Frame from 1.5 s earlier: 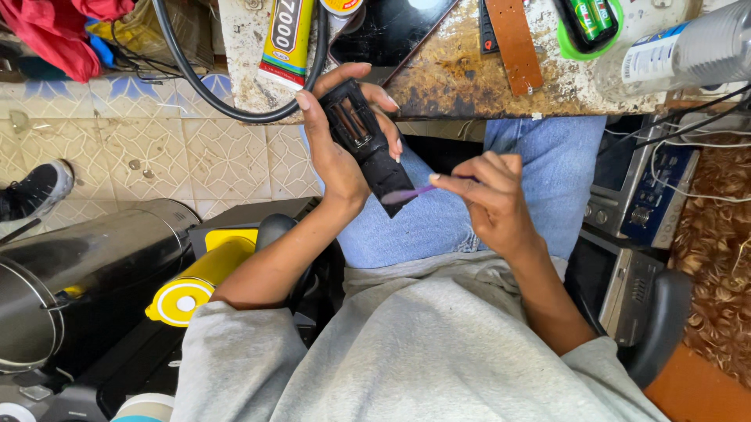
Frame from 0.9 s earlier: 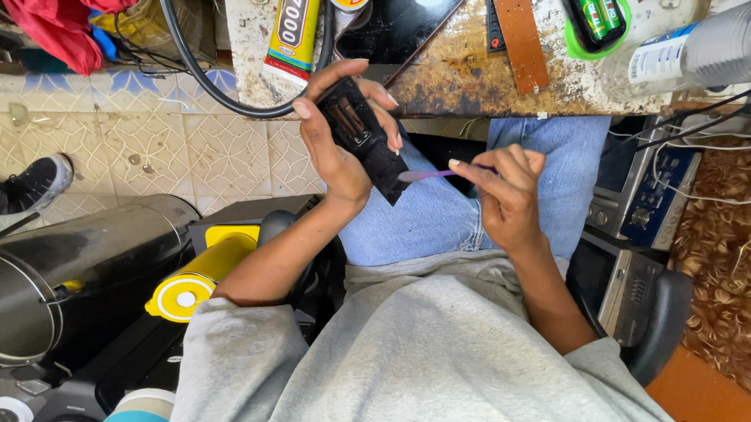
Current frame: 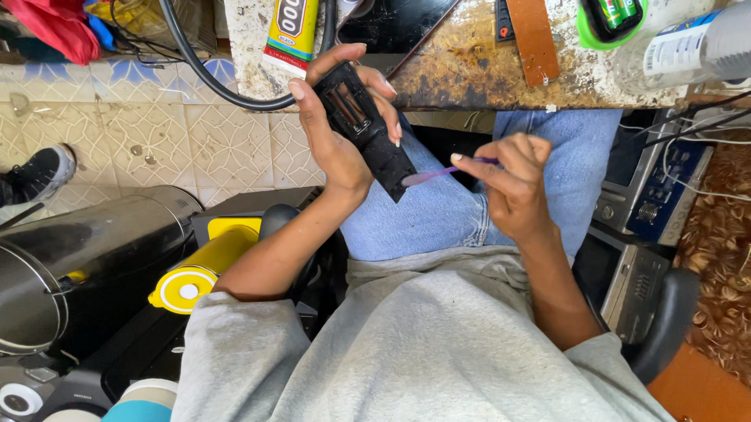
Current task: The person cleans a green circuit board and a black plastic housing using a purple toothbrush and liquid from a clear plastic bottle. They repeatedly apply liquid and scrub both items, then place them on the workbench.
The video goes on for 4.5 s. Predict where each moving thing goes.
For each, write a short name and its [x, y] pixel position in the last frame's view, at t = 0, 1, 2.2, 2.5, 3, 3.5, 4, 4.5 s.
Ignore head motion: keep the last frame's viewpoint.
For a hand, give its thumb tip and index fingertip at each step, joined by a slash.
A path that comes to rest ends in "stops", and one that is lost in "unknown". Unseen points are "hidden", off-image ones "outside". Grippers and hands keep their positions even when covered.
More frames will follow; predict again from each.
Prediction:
purple toothbrush: [459, 168] [471, 159] [440, 179] [434, 181] [408, 197] [425, 182] [436, 173] [436, 184]
left hand: [295, 87]/[360, 53] [284, 87]/[351, 50] [289, 89]/[354, 51] [287, 90]/[352, 52] [278, 89]/[345, 56] [310, 92]/[377, 65] [299, 84]/[362, 52] [306, 99]/[369, 56]
right hand: [488, 161]/[453, 158] [497, 159]/[464, 151] [468, 175]/[447, 165] [462, 182]/[435, 169] [431, 220]/[411, 188] [448, 204]/[430, 172] [456, 195]/[434, 165] [449, 203]/[433, 172]

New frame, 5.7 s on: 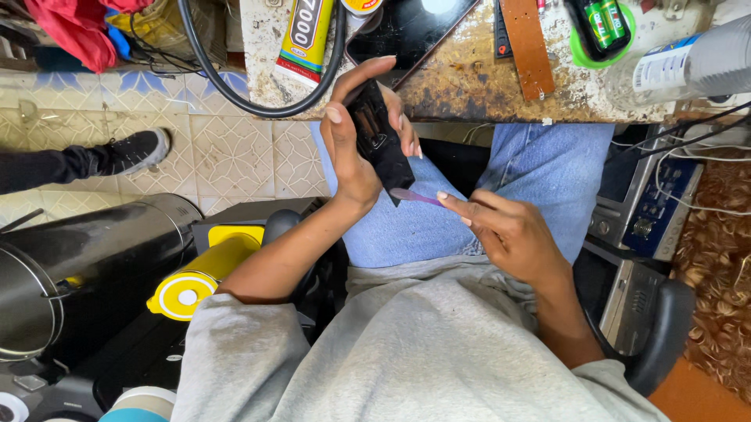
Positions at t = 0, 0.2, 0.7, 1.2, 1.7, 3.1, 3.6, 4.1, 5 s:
black plastic remote housing: [380, 140] [381, 141] [376, 135] [378, 154] [379, 155] [383, 143] [376, 138] [375, 138] [361, 159]
purple toothbrush: [444, 204] [431, 194] [437, 183] [442, 175] [440, 178] [433, 166] [429, 180] [426, 202] [432, 207]
left hand: [334, 108]/[388, 62] [333, 111]/[387, 64] [331, 108]/[379, 59] [328, 106]/[380, 61] [321, 105]/[380, 59] [352, 78]/[414, 45] [337, 115]/[387, 50] [384, 167]/[398, 83] [388, 169]/[395, 94]
right hand: [471, 213]/[444, 192] [461, 211]/[434, 188] [470, 203]/[437, 175] [466, 196]/[444, 168] [447, 207]/[435, 172] [463, 193]/[432, 171] [452, 208]/[427, 177] [445, 224]/[419, 192] [448, 227]/[424, 182]

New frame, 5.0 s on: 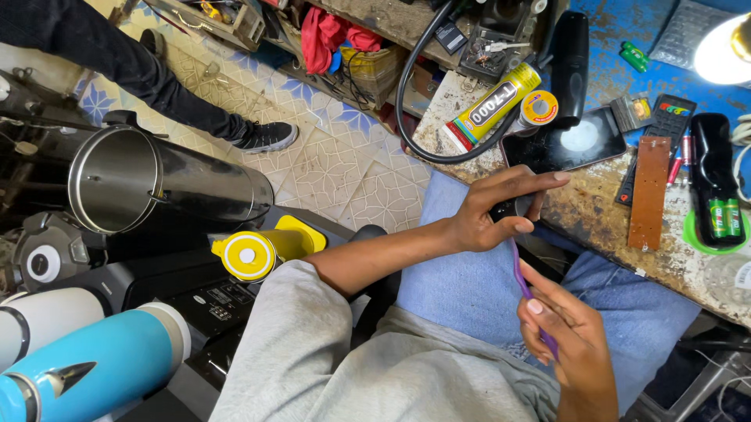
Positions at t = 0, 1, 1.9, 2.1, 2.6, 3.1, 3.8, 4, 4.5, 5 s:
black plastic remote housing: [509, 210] [513, 204] [523, 205] [524, 204] [511, 201] [505, 193] [489, 187] [497, 193] [498, 169] [508, 166]
purple toothbrush: [522, 282] [569, 260] [584, 254] [574, 245] [562, 243] [552, 245] [539, 259] [508, 249] [549, 247] [559, 238]
left hand: [530, 225]/[561, 179] [520, 150]/[564, 142] [539, 165]/[569, 151] [534, 167]/[562, 148] [506, 145]/[541, 131] [496, 138]/[531, 123] [462, 126]/[504, 107] [464, 132]/[510, 115] [482, 134]/[530, 125] [495, 135]/[543, 146]
right hand: [531, 304]/[523, 260] [572, 275]/[571, 260] [601, 274]/[585, 257] [592, 266]/[574, 249] [579, 259]/[562, 245] [567, 256]/[549, 244] [546, 270]/[538, 258] [517, 264]/[514, 251] [551, 249]/[551, 240] [562, 247]/[554, 239]

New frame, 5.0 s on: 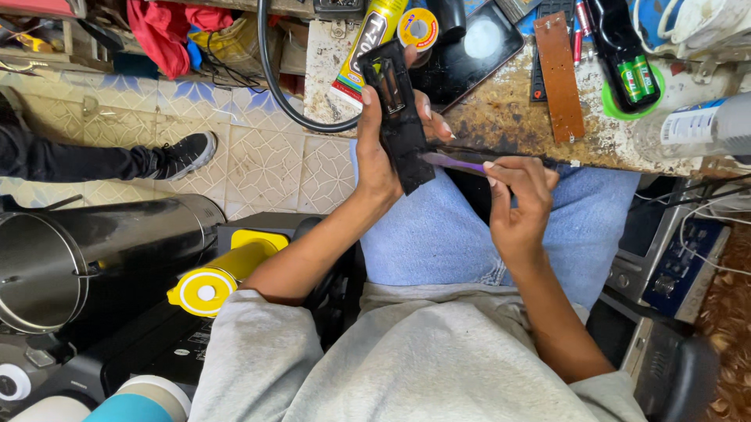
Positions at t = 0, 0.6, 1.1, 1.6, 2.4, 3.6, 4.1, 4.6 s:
black plastic remote housing: [397, 117] [406, 120] [402, 115] [396, 115] [378, 110] [371, 108] [357, 103] [365, 107]
purple toothbrush: [481, 170] [473, 174] [461, 182] [452, 180] [463, 177] [491, 158] [445, 183] [443, 174]
left hand: [367, 89]/[426, 81] [377, 91]/[432, 73] [366, 88]/[422, 70] [359, 98]/[396, 52] [342, 99]/[374, 45] [336, 94]/[370, 46] [315, 88]/[348, 40] [321, 89]/[355, 45]
right hand: [487, 177]/[477, 173] [482, 180]/[471, 177] [479, 187]/[466, 182] [464, 188]/[453, 183] [480, 183]/[465, 178] [500, 170]/[490, 168] [453, 197]/[447, 183] [451, 190]/[446, 176]

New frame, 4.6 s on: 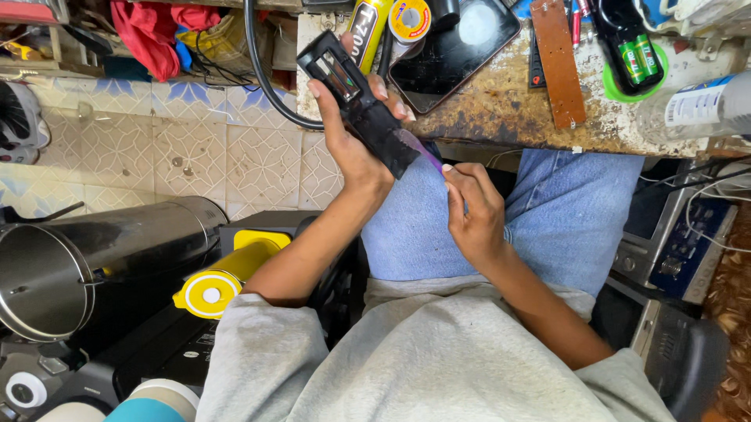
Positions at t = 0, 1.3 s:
purple toothbrush: [442, 168] [485, 169]
left hand: [312, 88]/[345, 39] [298, 82]/[334, 25]
right hand: [452, 184]/[445, 170] [493, 184]/[487, 171]

